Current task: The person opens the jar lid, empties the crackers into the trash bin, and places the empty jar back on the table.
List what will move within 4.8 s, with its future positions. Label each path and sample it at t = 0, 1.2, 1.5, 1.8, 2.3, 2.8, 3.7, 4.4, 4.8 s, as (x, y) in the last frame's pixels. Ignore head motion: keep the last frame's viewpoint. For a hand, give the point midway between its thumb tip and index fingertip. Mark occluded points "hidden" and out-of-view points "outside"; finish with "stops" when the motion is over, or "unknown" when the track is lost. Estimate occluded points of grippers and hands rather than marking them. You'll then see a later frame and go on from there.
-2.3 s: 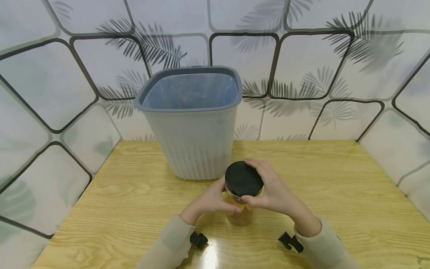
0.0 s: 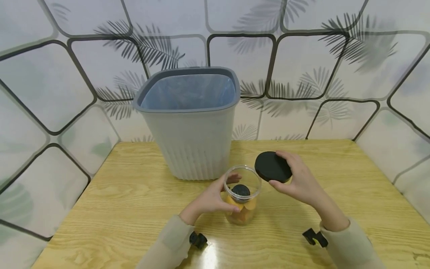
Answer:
black round jar lid: (273, 167) (267, 172) (265, 174) (265, 175) (265, 177) (265, 179) (265, 183) (266, 187) (266, 187)
right hand: (272, 167) (265, 171) (265, 173) (265, 174) (265, 176) (265, 178) (264, 183) (266, 187) unknown

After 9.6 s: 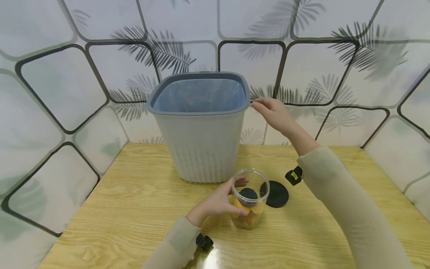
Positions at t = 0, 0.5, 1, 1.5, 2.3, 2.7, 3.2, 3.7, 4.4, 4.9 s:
clear plastic jar: (249, 200) (249, 200) (249, 199) (249, 200) (243, 196) (223, 192) (195, 189) (168, 184) (150, 176) (140, 161)
bunch of yellow and dark crackers: (248, 208) (248, 208) (248, 208) (248, 208) (242, 204) (224, 199) (196, 195) (172, 191) (154, 183) (146, 171)
left hand: (247, 194) (247, 194) (247, 194) (248, 195) (242, 190) (222, 186) (194, 182) (168, 178) (148, 170) (139, 156)
right hand: (251, 103) (247, 94) (245, 97) stops

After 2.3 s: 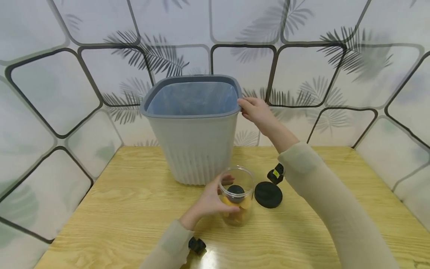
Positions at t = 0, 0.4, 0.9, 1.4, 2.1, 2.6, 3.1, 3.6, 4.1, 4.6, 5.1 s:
clear plastic jar: (236, 197) (217, 193) (189, 191) (163, 186) (144, 179) (134, 164) (120, 145) (118, 116) (131, 88) (147, 84) (164, 82)
bunch of yellow and dark crackers: (236, 205) (218, 201) (191, 197) (167, 193) (148, 186) (140, 174) (127, 158) (119, 131) (124, 99) (140, 84) (144, 75)
left hand: (236, 191) (216, 187) (188, 184) (162, 181) (142, 173) (133, 159) (119, 141) (118, 113) (130, 91) (159, 86) (180, 84)

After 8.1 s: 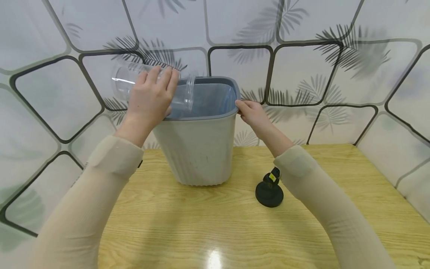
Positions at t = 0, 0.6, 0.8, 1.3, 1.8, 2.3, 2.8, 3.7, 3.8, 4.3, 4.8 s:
clear plastic jar: (154, 87) (148, 89) (146, 89) (141, 89) (135, 88) (131, 90) (124, 94) (118, 125) (117, 128) (120, 142) (128, 153)
left hand: (173, 88) (166, 89) (164, 89) (157, 88) (149, 87) (136, 91) (124, 96) (116, 123) (116, 126) (119, 139) (128, 155)

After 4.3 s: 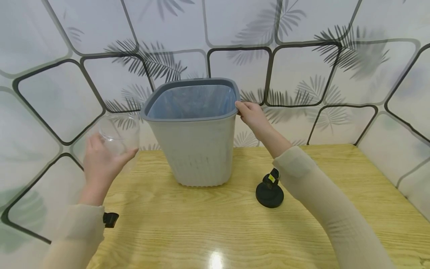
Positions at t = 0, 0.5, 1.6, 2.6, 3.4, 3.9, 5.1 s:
clear plastic jar: (120, 143) (128, 154) (151, 175) (189, 184) (210, 186) (223, 188) (238, 190)
left hand: (120, 140) (128, 156) (150, 176) (187, 182) (210, 183) (224, 185) (238, 184)

